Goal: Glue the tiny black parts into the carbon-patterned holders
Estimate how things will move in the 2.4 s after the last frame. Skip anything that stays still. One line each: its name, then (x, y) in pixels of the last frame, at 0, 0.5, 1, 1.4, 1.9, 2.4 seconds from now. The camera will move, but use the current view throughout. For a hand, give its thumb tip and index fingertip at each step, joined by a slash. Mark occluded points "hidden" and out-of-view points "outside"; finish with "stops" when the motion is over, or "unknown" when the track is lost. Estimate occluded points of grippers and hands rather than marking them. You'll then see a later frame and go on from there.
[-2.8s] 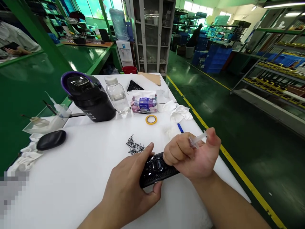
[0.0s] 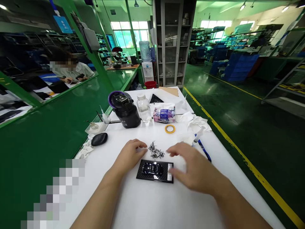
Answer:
black carbon-patterned holder with model car: (155, 170) (152, 174) (144, 179) (147, 179) stops
left hand: (146, 148)/(147, 148) (148, 147)/(148, 151) (147, 146)/(148, 151) (149, 149)/(150, 152) (155, 157)/(159, 158) (159, 160)/(161, 162)
right hand: (173, 170)/(168, 155) (169, 189)/(160, 166) (165, 197)/(156, 170) (162, 158)/(161, 160) (164, 156)/(165, 162) (165, 160)/(165, 163)

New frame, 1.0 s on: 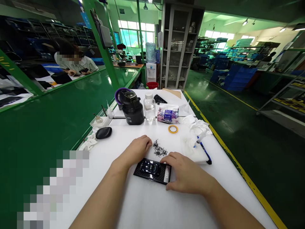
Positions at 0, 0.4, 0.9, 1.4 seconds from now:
black carbon-patterned holder with model car: (152, 170) (161, 168) stops
left hand: (152, 143)/(152, 147) (155, 145)/(155, 148) (162, 152)/(165, 154) (166, 155)/(167, 158)
right hand: (168, 191)/(160, 165) (169, 154)/(167, 156) (170, 152)/(170, 158) (171, 156)/(171, 159)

